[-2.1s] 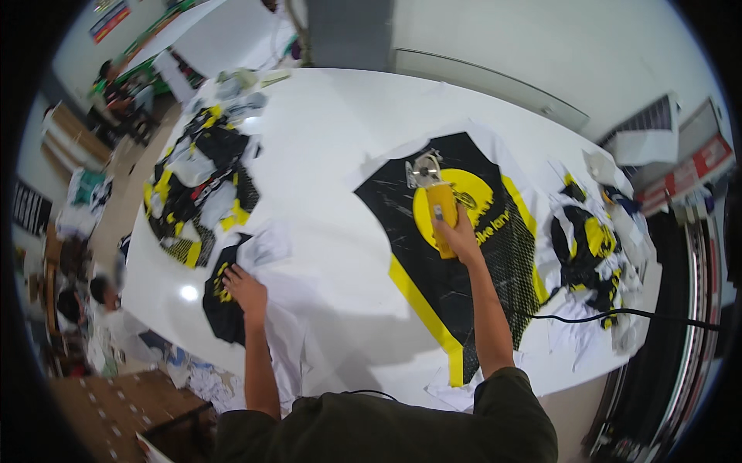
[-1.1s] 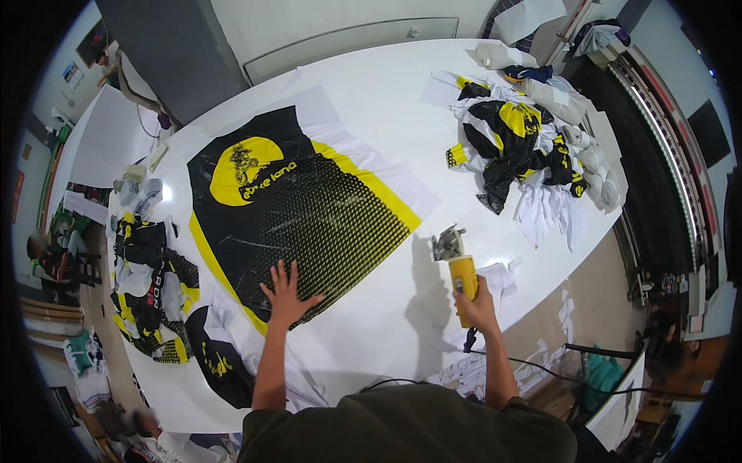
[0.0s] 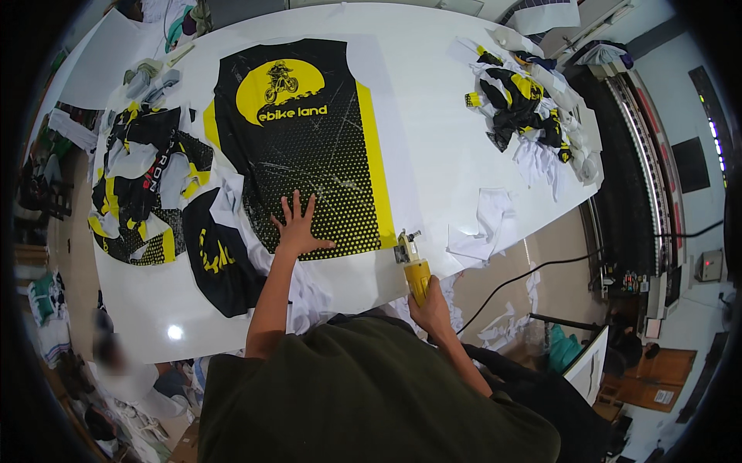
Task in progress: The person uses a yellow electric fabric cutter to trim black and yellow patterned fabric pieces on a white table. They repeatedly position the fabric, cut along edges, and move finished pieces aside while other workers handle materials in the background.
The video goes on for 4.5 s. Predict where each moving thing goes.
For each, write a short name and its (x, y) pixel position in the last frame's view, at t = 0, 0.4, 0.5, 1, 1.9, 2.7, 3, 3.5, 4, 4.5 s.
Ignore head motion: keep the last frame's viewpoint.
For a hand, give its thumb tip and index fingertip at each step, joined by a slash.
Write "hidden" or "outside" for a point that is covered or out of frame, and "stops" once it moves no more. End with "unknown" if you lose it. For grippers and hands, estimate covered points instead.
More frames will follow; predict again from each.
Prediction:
yellow electric fabric cutter: (416, 272) (415, 264) (414, 256) (405, 207) (392, 129) (383, 82) (393, 93) (389, 90) (380, 86) (372, 79)
right hand: (412, 296)/(429, 279) (410, 287)/(428, 272) (409, 279)/(427, 265) (403, 231)/(419, 220) (390, 149)/(406, 138) (382, 98)/(396, 87) (404, 109)/(407, 91) (405, 105)/(401, 85) (391, 102)/(395, 83) (372, 95)/(386, 79)

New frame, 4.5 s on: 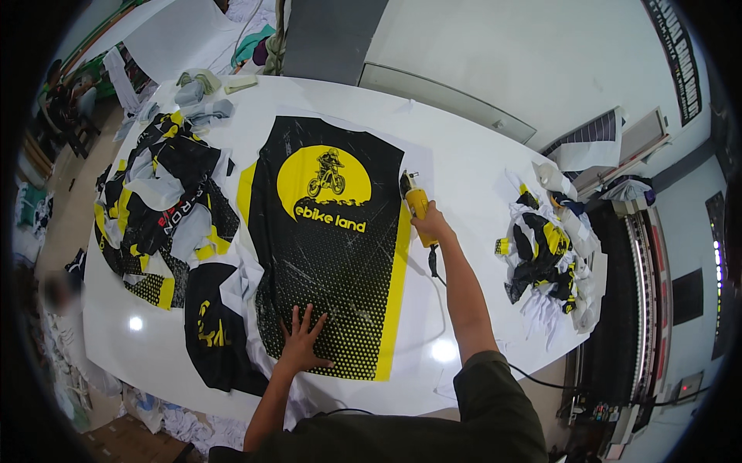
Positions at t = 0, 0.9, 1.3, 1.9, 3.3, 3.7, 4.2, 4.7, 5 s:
yellow electric fabric cutter: (416, 203) (416, 169) (424, 155) (454, 340) (412, 354) (410, 337) (403, 305) (400, 283) (410, 293)
large black and yellow jersey panel with bike logo: (328, 249) (328, 249) (328, 249) (305, 263) (284, 307) stops
left hand: (330, 368)/(324, 316) (337, 371)/(329, 322) (315, 373)/(314, 323) (344, 298)/(324, 270) (291, 371)/(278, 324) unknown
right hand: (411, 221)/(429, 206) (407, 180)/(429, 173) (413, 165)/(432, 166) (440, 352)/(454, 346) (408, 373)/(424, 360) (407, 358)/(421, 346) (401, 326)/(417, 313) (402, 306)/(416, 290) (418, 314)/(425, 290)

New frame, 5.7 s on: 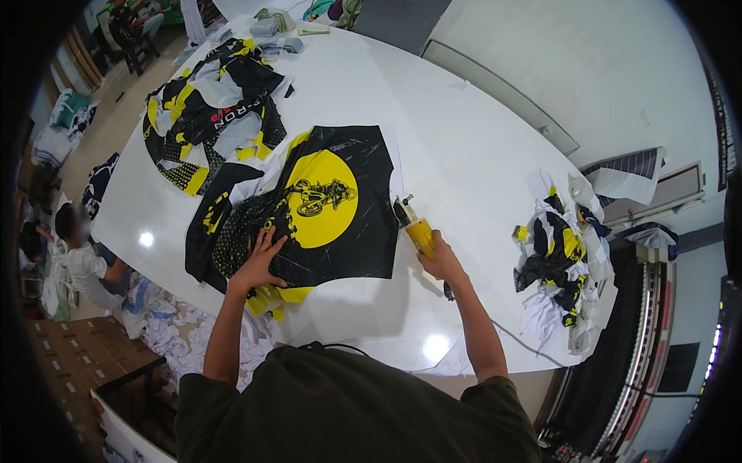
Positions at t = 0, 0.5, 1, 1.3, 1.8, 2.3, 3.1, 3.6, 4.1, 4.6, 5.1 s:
yellow electric fabric cutter: (417, 233) (412, 217) (409, 195) (412, 185) (408, 239) (400, 223) (396, 185) (396, 157) (446, 268) (455, 296) (458, 311)
large black and yellow jersey panel with bike logo: (297, 220) (297, 220) (297, 220) (297, 220) (281, 229) (283, 227) (279, 229) (281, 228) (284, 245) (216, 114) (209, 134)
black sleeve piece with yellow lettering: (212, 218) (212, 218) (212, 218) (212, 218) (212, 218) (212, 218) (212, 218) (212, 218) (212, 218) (212, 218) (285, 273)
right hand: (422, 255)/(433, 237) (407, 238)/(425, 225) (400, 213)/(421, 206) (400, 197)/(422, 195) (404, 258)/(422, 247) (396, 244)/(413, 234) (391, 203)/(410, 194) (392, 177)/(411, 167) (442, 282)/(448, 278) (449, 308)/(454, 305) (449, 324)/(454, 321)

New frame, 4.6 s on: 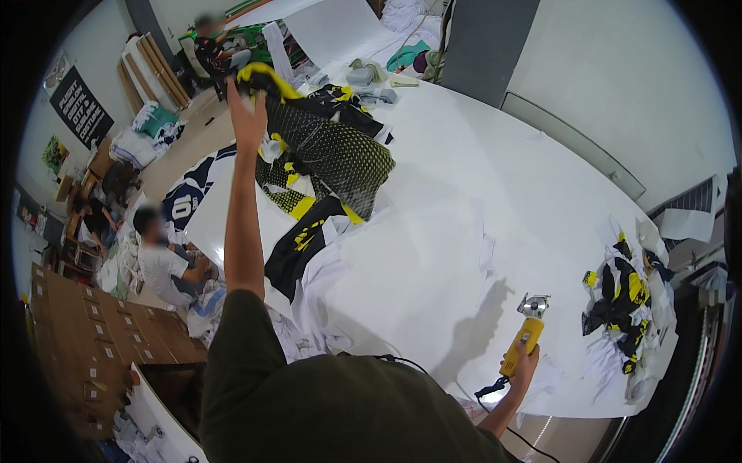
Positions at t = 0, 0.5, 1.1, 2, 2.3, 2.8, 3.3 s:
yellow electric fabric cutter: (526, 333) (527, 347) (539, 375) (494, 341) (467, 356) (456, 375) (450, 353)
large black and yellow jersey panel with bike logo: (327, 150) (315, 167) stops
black sleeve piece with yellow lettering: (303, 243) (377, 297) (450, 203) (411, 232) (398, 249) (394, 255) (393, 256)
left hand: (262, 98)/(242, 81) (384, 324)/(401, 303) (425, 206)/(402, 187) (397, 291)/(378, 246) (402, 299)/(392, 255) (427, 320)/(443, 278) (392, 318)/(396, 271)
right hand: (520, 343)/(524, 342) (518, 358)/(523, 357) (530, 384)/(536, 382) (486, 361)/(504, 351) (460, 376)/(480, 363) (445, 393)/(470, 382) (438, 372)/(463, 362)

